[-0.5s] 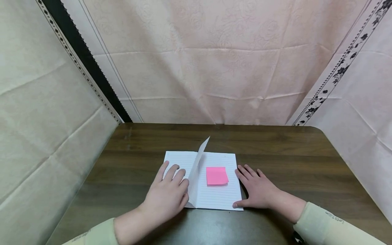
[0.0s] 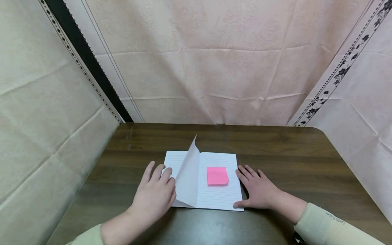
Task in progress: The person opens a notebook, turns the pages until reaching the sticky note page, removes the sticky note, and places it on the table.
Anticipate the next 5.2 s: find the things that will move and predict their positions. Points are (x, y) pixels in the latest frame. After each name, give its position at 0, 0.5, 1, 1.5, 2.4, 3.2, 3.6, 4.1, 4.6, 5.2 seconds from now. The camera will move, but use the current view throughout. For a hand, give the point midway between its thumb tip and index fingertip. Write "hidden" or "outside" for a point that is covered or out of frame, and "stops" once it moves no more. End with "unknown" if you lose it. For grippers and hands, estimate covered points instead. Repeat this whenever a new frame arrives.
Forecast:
left hand: (168, 186) (157, 192) (153, 198) (153, 198) (187, 179) (197, 175) stops

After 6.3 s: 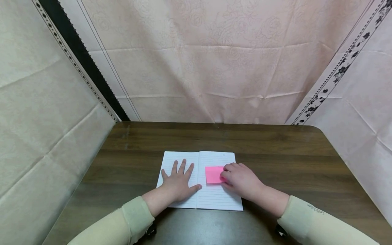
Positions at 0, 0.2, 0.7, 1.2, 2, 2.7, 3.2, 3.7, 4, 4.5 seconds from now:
pink sticky note: (216, 175) (216, 175) (216, 170) (217, 167) (226, 155) (243, 158) (253, 167) (256, 171) (256, 176) (255, 175)
right hand: (221, 183) (221, 182) (222, 176) (224, 171) (233, 159) (249, 163) (261, 172) (263, 179) (262, 185) unknown

